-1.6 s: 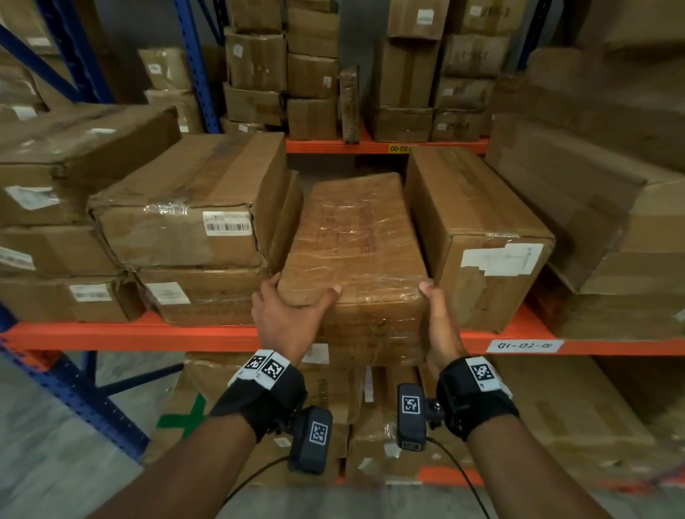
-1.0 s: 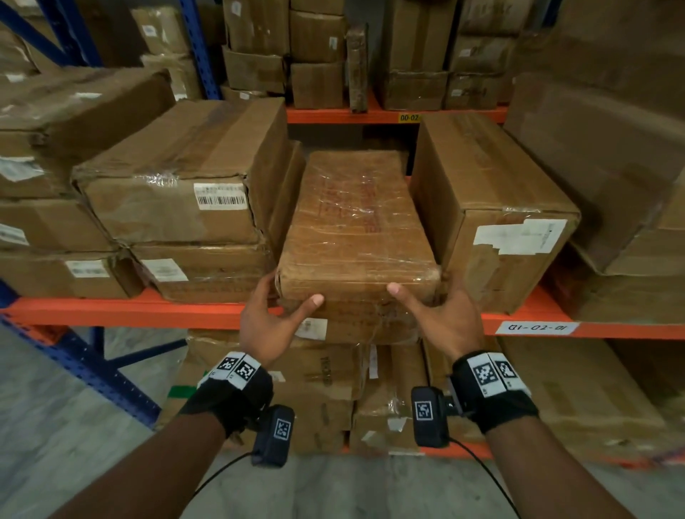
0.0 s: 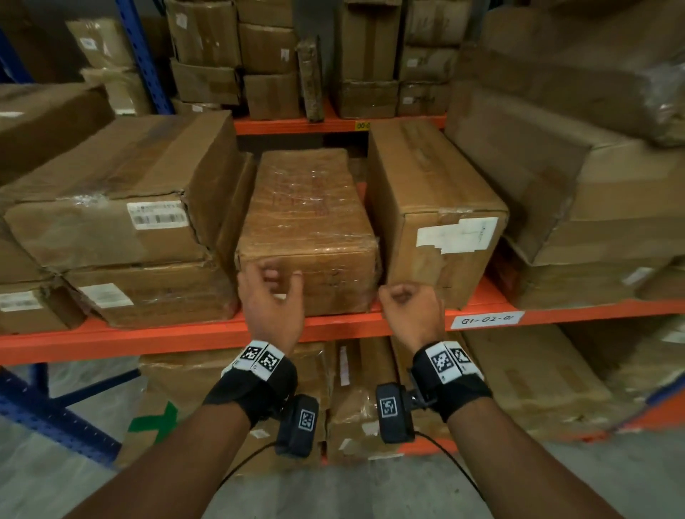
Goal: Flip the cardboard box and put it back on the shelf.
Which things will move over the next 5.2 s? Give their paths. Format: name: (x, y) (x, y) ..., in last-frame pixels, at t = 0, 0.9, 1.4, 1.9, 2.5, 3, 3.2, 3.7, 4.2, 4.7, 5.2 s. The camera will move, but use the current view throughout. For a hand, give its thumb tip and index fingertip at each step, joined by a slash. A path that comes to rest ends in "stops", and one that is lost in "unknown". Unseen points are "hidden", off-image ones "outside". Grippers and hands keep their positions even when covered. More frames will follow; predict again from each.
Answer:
cardboard box with torn white label and red print: (433, 209) (443, 215) (445, 212) (466, 219) (421, 212) (402, 205) (395, 205) (381, 194) (350, 188) (318, 183) (324, 179)
left hand: (297, 272)/(279, 263) (430, 194)/(400, 200) (431, 176)/(396, 171) (462, 153)/(431, 148) (368, 138)/(361, 142) (320, 187)/(316, 181) (320, 188)/(309, 178) (303, 202)/(287, 189) (284, 229)/(267, 228) (258, 229)/(251, 236) (221, 150)/(231, 196)
right hand: (381, 288)/(381, 300) (466, 256)/(464, 269) (473, 244)/(467, 262) (517, 236)/(483, 261) (494, 240)/(444, 232) (486, 214)/(450, 210) (486, 213)/(450, 208) (479, 199)/(452, 187) (434, 170)/(429, 153) (382, 139)/(391, 128) (422, 153)/(387, 185)

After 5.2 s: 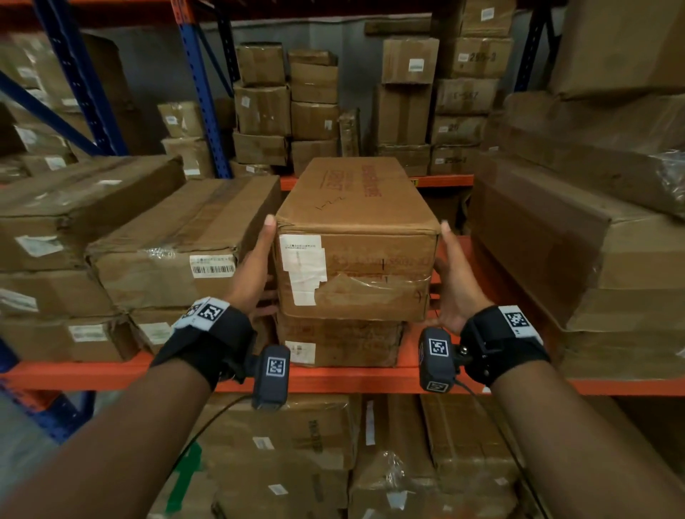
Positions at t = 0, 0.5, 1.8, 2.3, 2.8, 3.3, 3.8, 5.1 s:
cardboard box with torn white label and red print: (356, 238) (348, 239) (328, 233) (329, 227) (301, 214) stops
cardboard box marked 4028: (623, 48) (623, 48) (623, 48) (623, 48) (623, 48) (623, 48) outside outside
left hand: (271, 216)/(274, 251) (274, 218)/(300, 245) (252, 193)/(279, 230) (292, 182)/(270, 189) (456, 118)/(454, 96) (574, 67)/(546, 53) (656, 28)/(565, 50) outside
right hand: (445, 220)/(414, 245) (426, 213)/(384, 228) (401, 205)/(366, 222) (411, 210)/(409, 221) (562, 127)/(552, 144) outside outside outside

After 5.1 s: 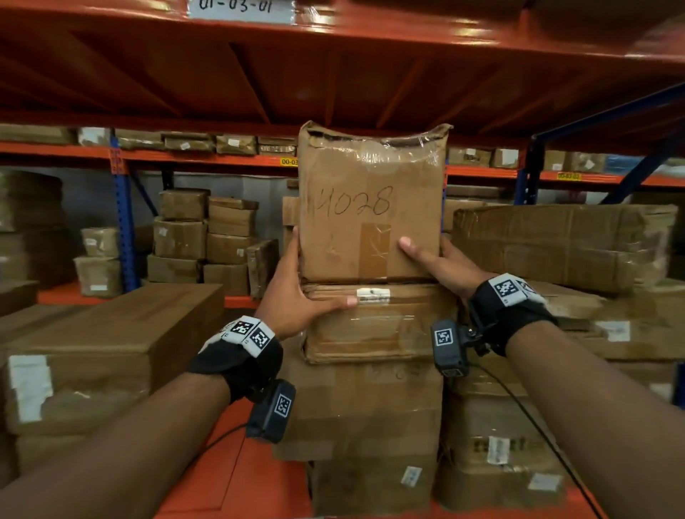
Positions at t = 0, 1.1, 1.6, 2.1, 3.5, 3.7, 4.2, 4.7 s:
cardboard box marked 4028: (371, 205) (358, 205) (351, 206) (332, 203) stops
long creased cardboard box with barcode sticker: (564, 246) (564, 246) (564, 246) (564, 246) (559, 245) (555, 244) (578, 244) (578, 243)
left hand: (360, 302)/(304, 219) (353, 294)/(300, 236) (351, 287)/(297, 233) (421, 221)/(391, 195) (657, 254)/(576, 231) (648, 254)/(575, 232) (625, 240)/(550, 235) (618, 223)/(551, 232)
right hand: (395, 237)/(418, 229) (399, 242)/(410, 232) (400, 244)/(418, 232) (511, 243)/(513, 231) (676, 234)/(665, 239) (684, 227)/(642, 240) (680, 239)/(668, 246) (662, 246)/(675, 243)

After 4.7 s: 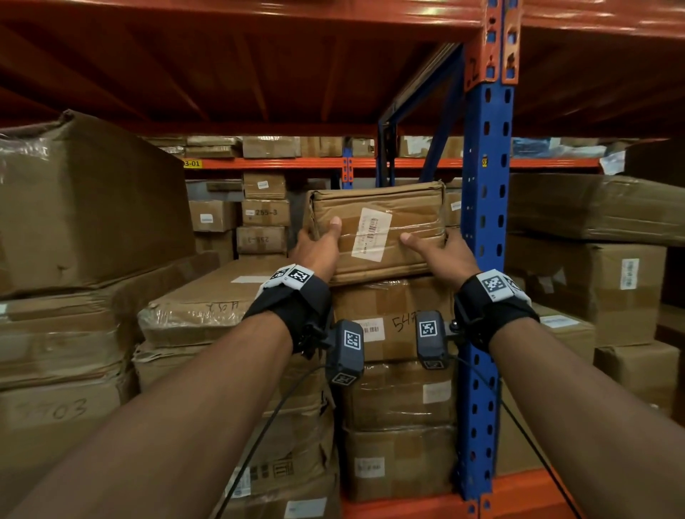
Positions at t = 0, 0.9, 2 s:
left hand: (337, 210)/(312, 224) (339, 214)/(313, 219) (339, 229)/(312, 230)

